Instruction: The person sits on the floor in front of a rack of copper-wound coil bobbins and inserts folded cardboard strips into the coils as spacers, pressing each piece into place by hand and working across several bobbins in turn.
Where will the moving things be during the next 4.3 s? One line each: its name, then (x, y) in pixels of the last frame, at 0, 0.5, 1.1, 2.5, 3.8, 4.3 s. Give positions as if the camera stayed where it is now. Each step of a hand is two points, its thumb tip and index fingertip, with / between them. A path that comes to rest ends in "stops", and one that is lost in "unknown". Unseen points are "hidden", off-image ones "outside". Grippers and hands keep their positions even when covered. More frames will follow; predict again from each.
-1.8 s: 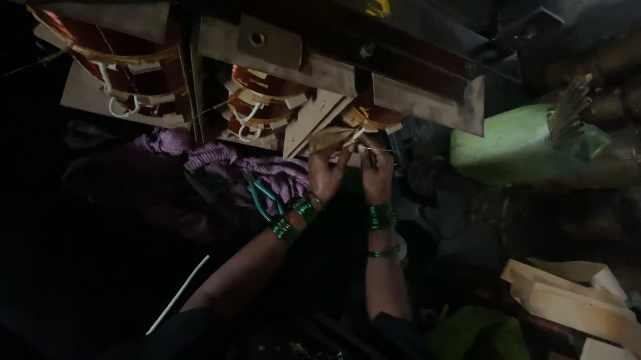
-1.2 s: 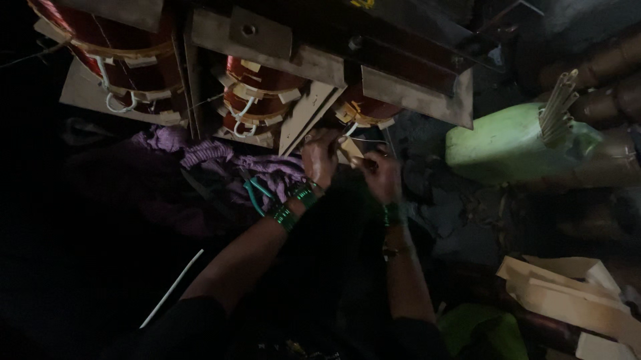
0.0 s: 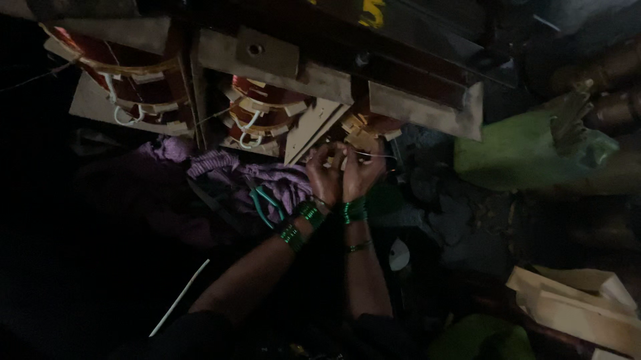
short tan paper strip: (340, 152) (352, 154) (359, 165) (352, 153) (341, 142) (347, 132)
right hand: (351, 144)/(362, 134) (358, 157)/(357, 147) (365, 168)/(365, 162) (356, 160)/(359, 144) (362, 156)/(358, 142) (364, 158)/(346, 146)

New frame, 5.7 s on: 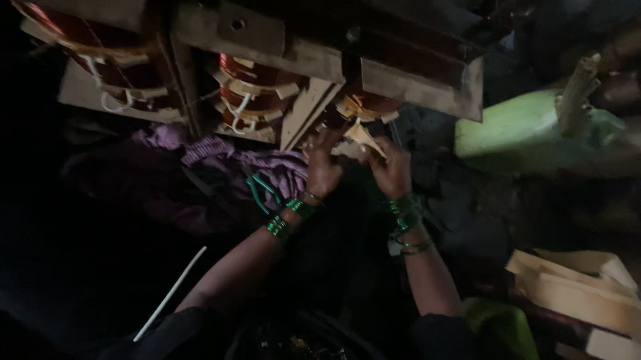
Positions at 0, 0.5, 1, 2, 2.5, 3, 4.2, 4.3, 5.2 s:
short tan paper strip: (364, 138) (366, 143) (335, 125) (348, 139) (356, 142) (351, 135) (339, 137) (331, 139) (341, 149)
left hand: (341, 160)/(346, 129) (349, 134)/(346, 132) (342, 133)/(344, 133) (343, 131)/(348, 119) (364, 152)/(365, 153) (351, 149)/(355, 141) (335, 140)/(347, 131) (329, 132)/(337, 132) (340, 155)/(340, 153)
right hand: (365, 147)/(366, 147) (368, 149)/(367, 149) (346, 141)/(342, 131) (355, 146)/(352, 131) (374, 137)/(354, 128) (361, 145)/(367, 135) (344, 149)/(346, 137) (342, 147)/(343, 133) (383, 196)/(387, 174)

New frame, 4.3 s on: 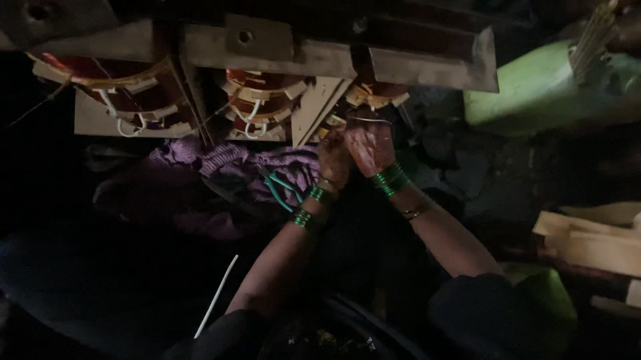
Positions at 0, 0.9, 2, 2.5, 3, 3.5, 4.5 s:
short tan paper strip: (340, 126) (351, 134) (364, 125) (357, 124) (368, 120) (364, 122) (357, 122)
left hand: (337, 119)/(345, 118) (351, 140)/(351, 138) (360, 139)/(364, 138) (347, 139)/(350, 137) (357, 129)/(360, 115) (353, 125)/(355, 118) (362, 126)/(360, 122)
right hand: (351, 132)/(351, 118) (398, 174)/(399, 151) (381, 141)/(372, 132) (370, 141)/(368, 138) (365, 138)/(362, 134) (362, 140)/(360, 136) (355, 122)/(346, 123)

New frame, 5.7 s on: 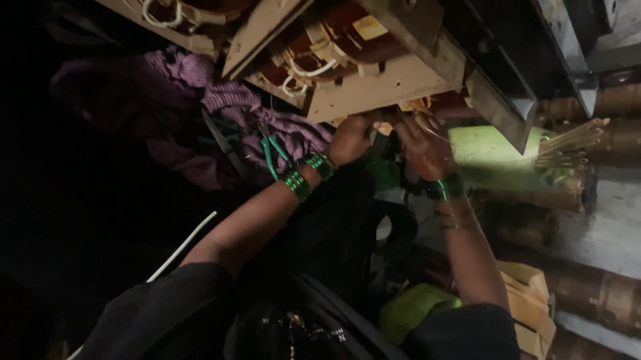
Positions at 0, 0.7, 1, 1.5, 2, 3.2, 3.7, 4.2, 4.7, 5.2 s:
short tan paper strip: (383, 128) (381, 126) (379, 123) (376, 118) (374, 113) hidden hidden hidden hidden hidden
long tan paper strip: hidden hidden hidden hidden hidden (583, 345) (463, 263) (357, 229) (327, 215) (342, 216)
left hand: (375, 133)/(383, 121) (384, 127)/(381, 122) (372, 137)/(377, 121) (364, 130)/(369, 117) (357, 121)/(360, 112) (342, 175)/(355, 164) (337, 243)/(351, 217) (266, 211)/(289, 190) (264, 221)/(284, 186) (291, 198)/(293, 190)
right hand: (405, 136)/(394, 121) (392, 122)/(396, 120) (395, 142)/(387, 123) (370, 130)/(378, 108) (374, 225)/(388, 215) (521, 321)/(534, 313) (345, 246)/(347, 232) (314, 219)/(313, 200) (331, 222)/(331, 216) (353, 215)/(352, 212)

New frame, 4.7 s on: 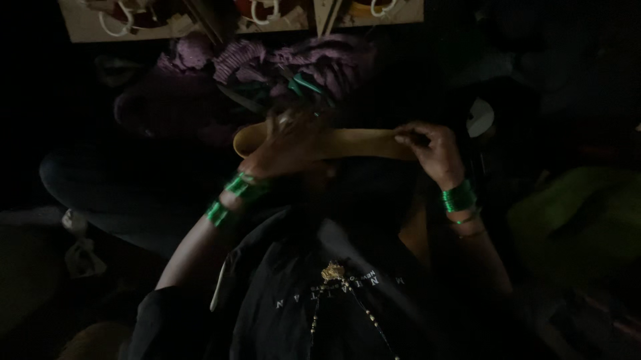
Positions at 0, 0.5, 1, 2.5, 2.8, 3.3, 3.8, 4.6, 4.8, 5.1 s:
long tan paper strip: (320, 143) (339, 140) (298, 143) (314, 135) stops
torn tan paper piece: hidden hidden (401, 113) (401, 134) (401, 135) (411, 132) (336, 111) (361, 90) (369, 107) (362, 111)
left hand: (326, 164)/(331, 121) (345, 130)/(346, 121) (301, 101)/(300, 87) (365, 132)/(378, 125) (371, 132)/(377, 129) (391, 119)/(398, 126) (308, 116)/(316, 111) (362, 81)/(359, 75) (374, 74)/(375, 60) (368, 77)/(374, 56)
right hand: (399, 138)/(397, 131) (426, 119)/(425, 116) (443, 123)/(438, 125) (436, 146)/(434, 142) (430, 138)/(436, 133) (447, 118)/(441, 115) (452, 53)/(455, 41) (447, 72)/(470, 34) (413, 91)/(425, 57) (398, 83)/(389, 71)

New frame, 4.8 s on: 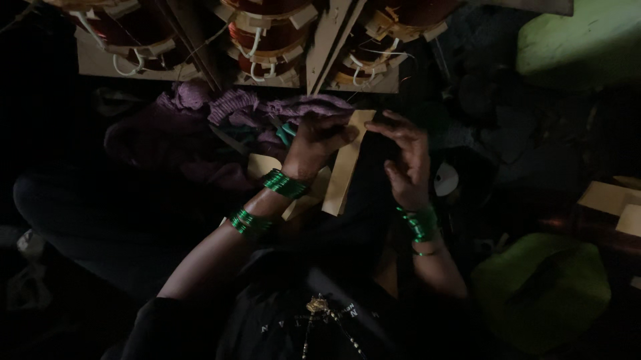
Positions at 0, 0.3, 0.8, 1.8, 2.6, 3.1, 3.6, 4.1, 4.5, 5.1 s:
torn tan paper piece: (347, 163) (341, 166) (364, 156) (365, 129) (373, 98) (360, 96) (362, 93) (372, 102) (372, 88) (362, 80)
left hand: (353, 135)/(355, 123) (348, 137)/(354, 120) (366, 132)/(366, 109) (352, 93)/(352, 78) (366, 95)/(360, 79) (340, 102)/(351, 82) (352, 102)/(349, 90) (355, 101)/(350, 86) (344, 86)/(348, 68) (360, 82)/(341, 77)
right hand: (385, 154)/(396, 127) (373, 145)/(365, 135) (381, 131)/(378, 135) (363, 107)/(352, 101) (370, 101)/(371, 103) (366, 97)/(364, 87) (370, 94)/(363, 92) (379, 98)/(383, 105) (377, 75)/(370, 77) (380, 87)/(371, 75)

